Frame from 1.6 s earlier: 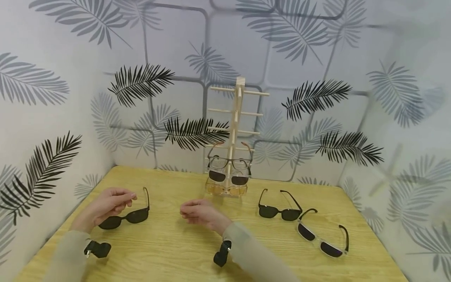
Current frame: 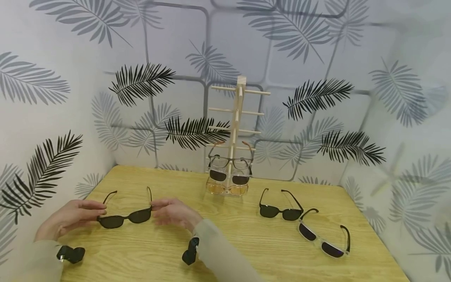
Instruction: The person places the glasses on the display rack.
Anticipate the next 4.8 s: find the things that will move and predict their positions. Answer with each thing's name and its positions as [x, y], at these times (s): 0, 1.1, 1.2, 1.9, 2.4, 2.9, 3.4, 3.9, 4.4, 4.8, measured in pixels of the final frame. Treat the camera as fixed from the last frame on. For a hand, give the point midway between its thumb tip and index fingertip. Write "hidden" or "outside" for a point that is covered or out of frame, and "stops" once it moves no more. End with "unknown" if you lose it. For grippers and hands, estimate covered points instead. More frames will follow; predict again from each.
black sunglasses: [126, 217] [153, 211] [154, 210] [163, 201] [169, 190] [181, 183] [193, 178] [206, 171] [218, 165] [226, 161]
left hand: [117, 204] [142, 194] [143, 193] [149, 184] [150, 175] [162, 168] [173, 163] [184, 156] [197, 150] [206, 145]
right hand: [159, 203] [180, 195] [182, 194] [192, 186] [198, 176] [211, 169] [222, 163] [235, 159] [247, 153] [254, 151]

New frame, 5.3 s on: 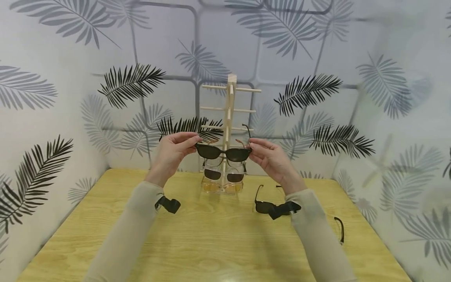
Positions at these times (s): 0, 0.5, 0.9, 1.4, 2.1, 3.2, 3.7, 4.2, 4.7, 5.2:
black sunglasses: [223, 152] [226, 145] [227, 142] [227, 138] stops
left hand: [202, 136] [205, 131] [207, 128] [206, 126] [207, 125] [207, 128] [204, 128] [202, 137] [210, 152] [230, 171]
right hand: [250, 142] [251, 137] [252, 135] [251, 131] [251, 129] [250, 131] [255, 132] [258, 147] [262, 162] [272, 175]

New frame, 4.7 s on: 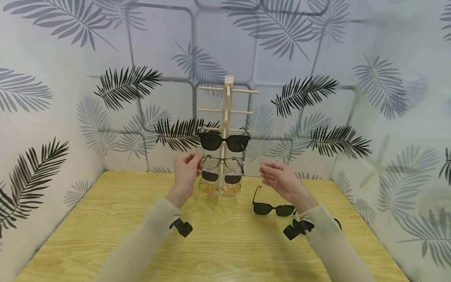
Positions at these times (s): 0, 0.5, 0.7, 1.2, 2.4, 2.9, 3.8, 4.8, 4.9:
black sunglasses: [274, 208] [274, 208] [274, 208] [274, 208] [273, 210] [270, 207] [279, 198] [283, 181] [283, 179]
left hand: [207, 153] [228, 173] [235, 180] [249, 191] [254, 196] [252, 193] [258, 182] [259, 166] [258, 164]
right hand: [259, 163] [269, 176] [272, 179] [282, 185] [283, 192] [281, 189] [291, 181] [301, 166] [301, 165]

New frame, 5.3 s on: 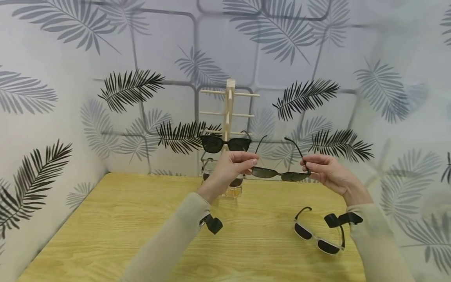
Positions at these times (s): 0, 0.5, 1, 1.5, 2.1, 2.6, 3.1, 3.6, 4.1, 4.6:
black sunglasses: [280, 174] [269, 166] [251, 158] [240, 151] [233, 143] [228, 137] [229, 126] [226, 121] stops
left hand: [256, 158] [245, 149] [229, 140] [218, 135] [210, 131] [207, 126] [208, 118] [205, 113] stops
right hand: [300, 160] [290, 152] [276, 145] [266, 139] [259, 133] [255, 126] [254, 117] stops

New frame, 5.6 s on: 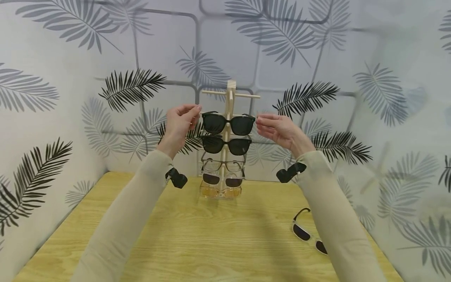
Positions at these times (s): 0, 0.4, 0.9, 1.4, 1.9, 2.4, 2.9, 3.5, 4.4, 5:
white-framed sunglasses: [313, 239] [313, 239] [313, 239] [313, 239] [313, 239] [313, 239] [313, 239] [312, 237] [307, 231] [298, 216]
left hand: [204, 109] [209, 120] [224, 142] [243, 171] [263, 192] [274, 194] [283, 202] [288, 211] [284, 208] [276, 193]
right hand: [257, 119] [267, 132] [277, 158] [286, 179] [304, 189] [321, 199] [334, 223] [334, 233] [326, 219] [316, 205]

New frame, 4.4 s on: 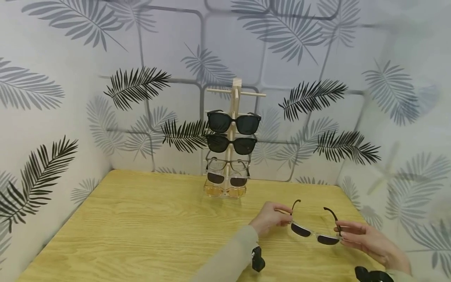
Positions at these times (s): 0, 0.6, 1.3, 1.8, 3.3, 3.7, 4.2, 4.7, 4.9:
white-framed sunglasses: [314, 233] [305, 218] [299, 208] [298, 199] [285, 177] [284, 171] [280, 162] [266, 150] [264, 143]
left hand: [289, 209] [281, 193] [275, 185] [273, 176] [260, 152] [258, 147] [252, 138] [239, 129] [235, 122]
right hand: [332, 220] [323, 206] [316, 194] [317, 186] [309, 167] [310, 162] [308, 154] [295, 140] [293, 132]

